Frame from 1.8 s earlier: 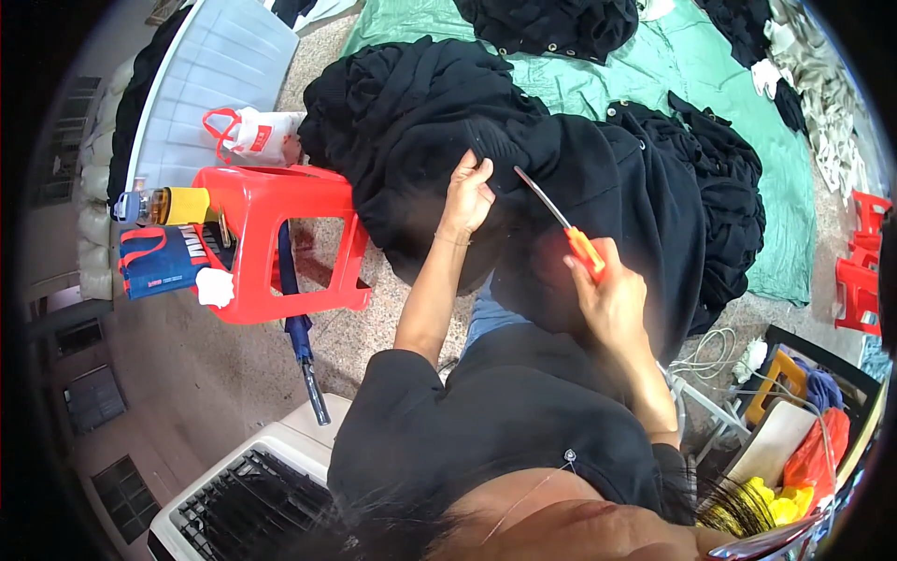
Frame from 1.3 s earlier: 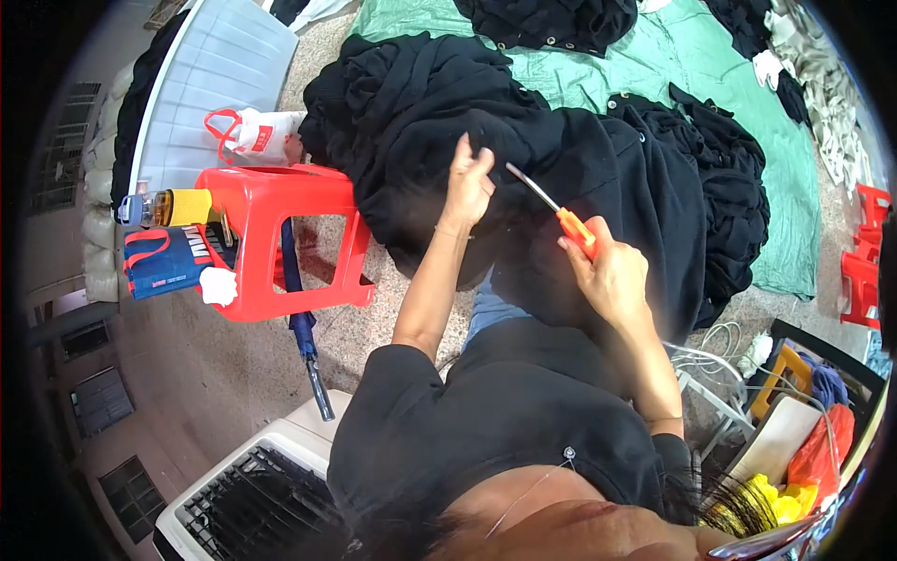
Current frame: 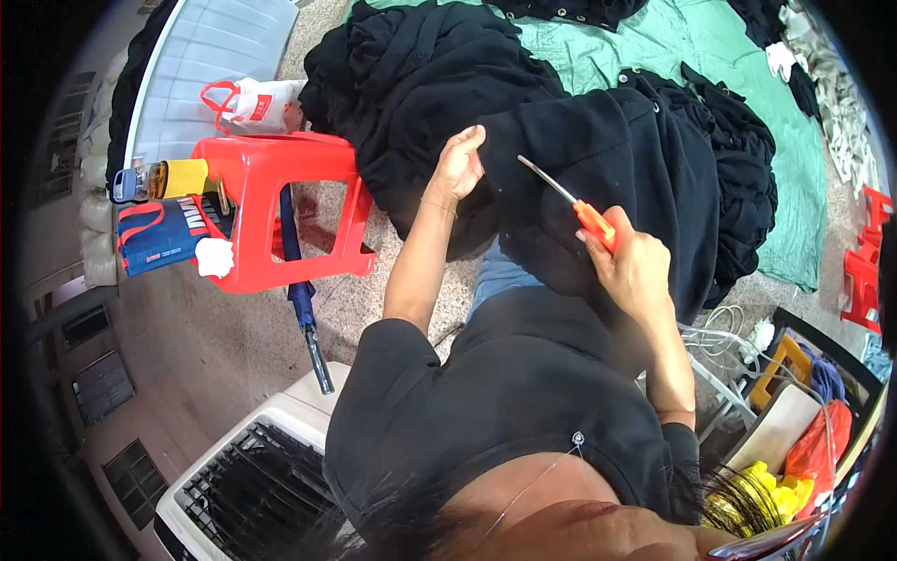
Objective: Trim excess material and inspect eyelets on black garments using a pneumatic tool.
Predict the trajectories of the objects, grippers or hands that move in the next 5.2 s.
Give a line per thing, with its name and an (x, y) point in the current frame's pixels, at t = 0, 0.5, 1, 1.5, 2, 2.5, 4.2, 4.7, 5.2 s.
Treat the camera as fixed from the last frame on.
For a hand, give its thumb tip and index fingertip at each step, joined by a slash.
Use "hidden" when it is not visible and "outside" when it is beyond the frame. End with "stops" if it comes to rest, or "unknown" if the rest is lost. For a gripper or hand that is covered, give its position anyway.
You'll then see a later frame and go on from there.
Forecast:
orange air gun with metal nozzle: (594, 223) (600, 249) (633, 252) (632, 271) (708, 285) (705, 284) (607, 202) (677, 203) (719, 280)
black cardigan with metal buttons: (589, 168) (597, 178) (600, 188) (598, 203) (608, 210) (592, 206) (559, 195) (586, 196) (550, 207)
left hand: (481, 126)/(489, 128) (486, 149)/(502, 150) (517, 220)/(523, 217) (494, 228)/(510, 175) (501, 203)/(508, 192) (507, 221)/(510, 193) (510, 226)/(497, 197) (376, 200)/(397, 210) (309, 162)/(326, 134)
right hand: (582, 236)/(609, 235) (595, 260)/(616, 252) (616, 262)/(635, 252) (608, 287)/(628, 276) (680, 288)/(689, 275) (690, 276)/(708, 263) (620, 224)/(629, 170) (672, 220)/(696, 185) (712, 298)/(731, 272)

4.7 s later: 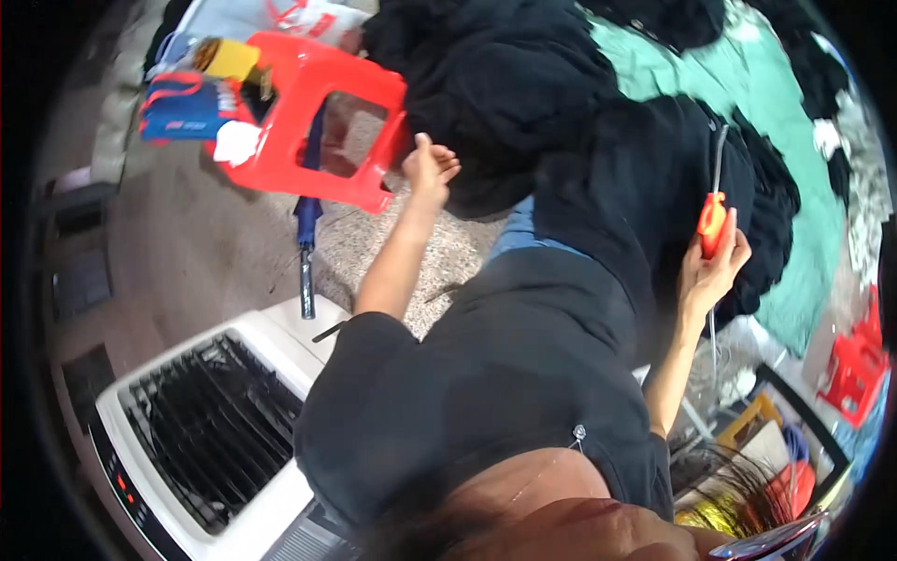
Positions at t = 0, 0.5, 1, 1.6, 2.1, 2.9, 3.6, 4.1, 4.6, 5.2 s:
orange air gun with metal nozzle: (712, 222) (727, 312) (715, 309) (651, 264) (640, 253) (629, 249) (624, 239) (626, 249) (648, 286) (649, 277)
black cardigan with metal buttons: (631, 189) (603, 182) (643, 172) (638, 153) (636, 159) (637, 155) (635, 150) (631, 149) (642, 155) (641, 145)
left hand: (423, 134)/(440, 150) (393, 56)/(417, 40) (542, 94)/(539, 119) (528, 110)/(539, 126) (521, 134)/(538, 148) (555, 134)/(560, 145) (546, 126)/(555, 138) (555, 143)/(561, 150) (590, 172)/(590, 178) (580, 147)/(577, 156)
right hand: (703, 236)/(734, 209) (716, 326)/(739, 307) (707, 304)/(729, 297) (642, 271)/(656, 253) (628, 259)/(644, 247) (620, 253)/(635, 246) (616, 246)/(632, 244) (617, 258)/(634, 259) (634, 291)/(648, 291) (637, 277)/(649, 278)

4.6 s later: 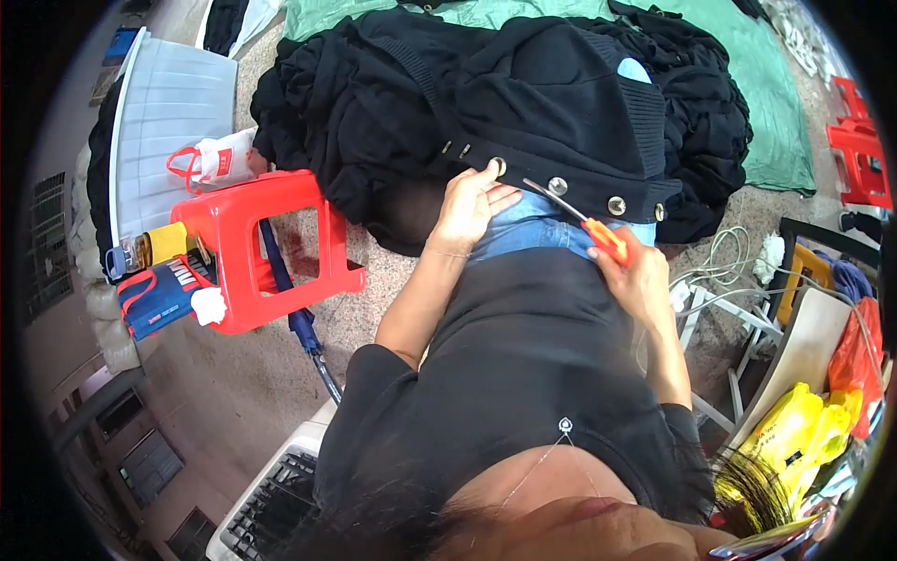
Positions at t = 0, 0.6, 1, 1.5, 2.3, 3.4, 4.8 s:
orange air gun with metal nozzle: (604, 237) (601, 227) (585, 222) (599, 207) (595, 209) (847, 318) (734, 181)
black cardigan with metal buttons: (533, 112) (531, 102) (518, 100) (512, 100) (502, 103) (549, 111) outside
left hand: (493, 163)/(497, 166) (471, 146)/(476, 153) (469, 143)/(475, 147) (447, 133)/(465, 137) (441, 132)/(452, 138) (693, 388)/(691, 361) unknown
right hand: (591, 250)/(608, 240) (588, 235)/(603, 226) (573, 232)/(589, 226) (583, 216)/(598, 207) (578, 216)/(595, 208) (850, 306)/(843, 284) (720, 165)/(723, 164)

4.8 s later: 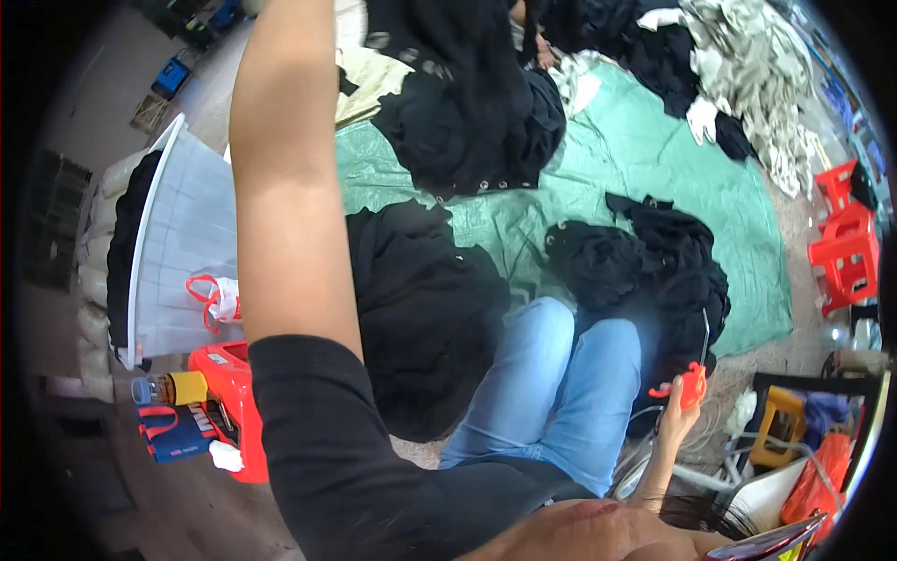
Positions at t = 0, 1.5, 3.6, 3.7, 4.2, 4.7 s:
orange air gun with metal nozzle: (691, 386) (680, 316) hidden hidden (684, 391) (668, 375)
black cardigan with metal buttons: (455, 56) (448, 125) stops
black cardigan with metal buttons: (666, 302) (652, 326) (733, 415) (691, 435) (562, 377) (548, 388)
left hand: outside (584, 369)/(589, 363) unknown
right hand: (679, 377)/(683, 369) (658, 313)/(677, 319) outside/(755, 560) (763, 556)/(771, 541) (651, 401)/(691, 376) (639, 397)/(655, 367)

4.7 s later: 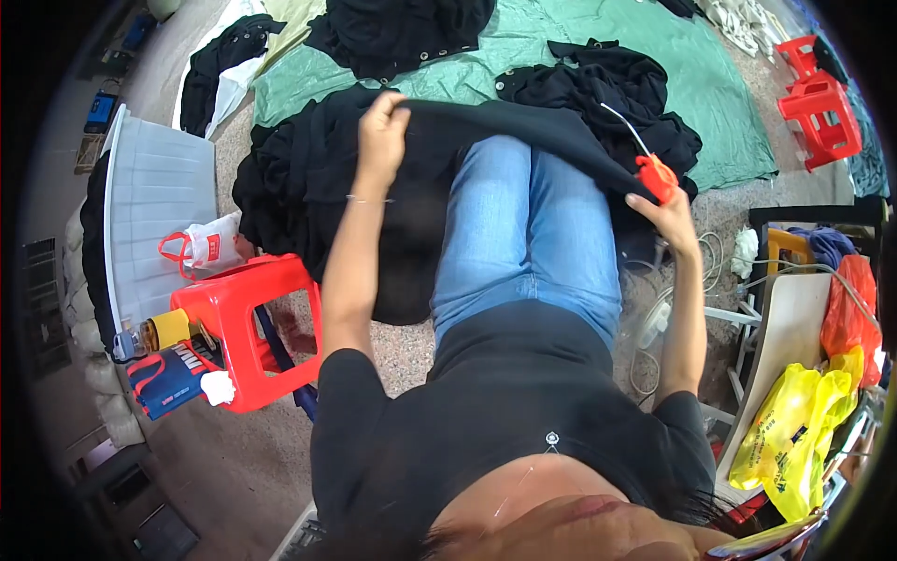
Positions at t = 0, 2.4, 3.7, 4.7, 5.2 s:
orange air gun with metal nozzle: (656, 177) hidden (515, 235) (506, 248) (503, 253)
black cardigan with metal buttons: (512, 126) (641, 49) (513, 178) (515, 185) (507, 189)
left hand: (409, 107)/(413, 102) (113, 71)/(120, 41) (406, 163)/(410, 156) (421, 191)/(429, 191) (391, 192)/(404, 188)

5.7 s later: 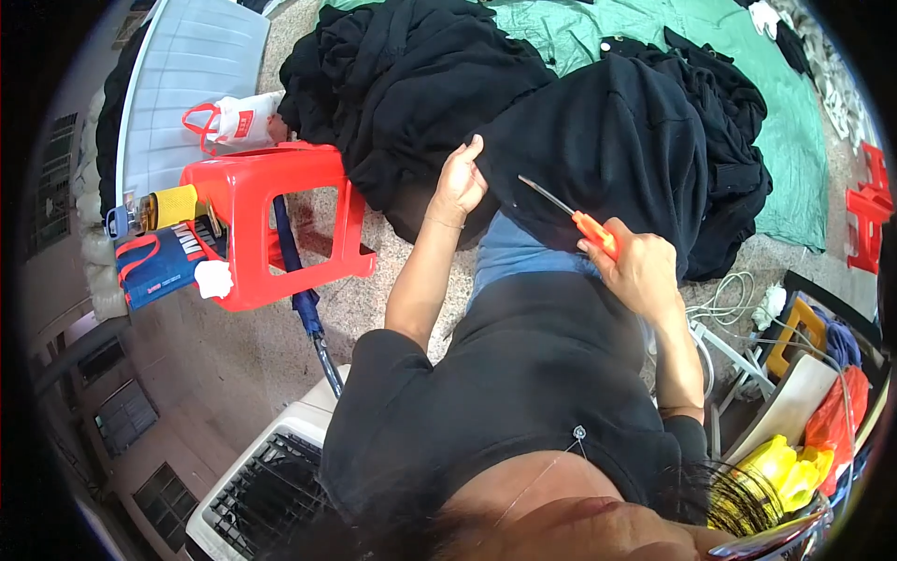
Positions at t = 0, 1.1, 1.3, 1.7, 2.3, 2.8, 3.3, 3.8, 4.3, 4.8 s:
orange air gun with metal nozzle: (594, 234) (631, 240) (634, 250) (655, 257) (805, 309) (751, 209) (710, 202) (650, 277) (596, 230) (597, 210)
black cardigan with metal buttons: (596, 147) (609, 143) (618, 143) (622, 144) (520, 54) (661, 135) (655, 129) (602, 145) (608, 145) (612, 145)
left hand: (475, 136)/(491, 134) (505, 129)/(508, 141) (529, 154)/(524, 153) (520, 142)/(531, 157) unknown
right hand: (584, 249)/(610, 244) (618, 251)/(643, 248) (624, 261)/(649, 258) (639, 268)/(660, 258) (804, 294)/(802, 278) (735, 198)/(738, 190) (692, 208)/(698, 185) (627, 297)/(644, 254) (590, 245)/(614, 232) (587, 225)/(613, 225)

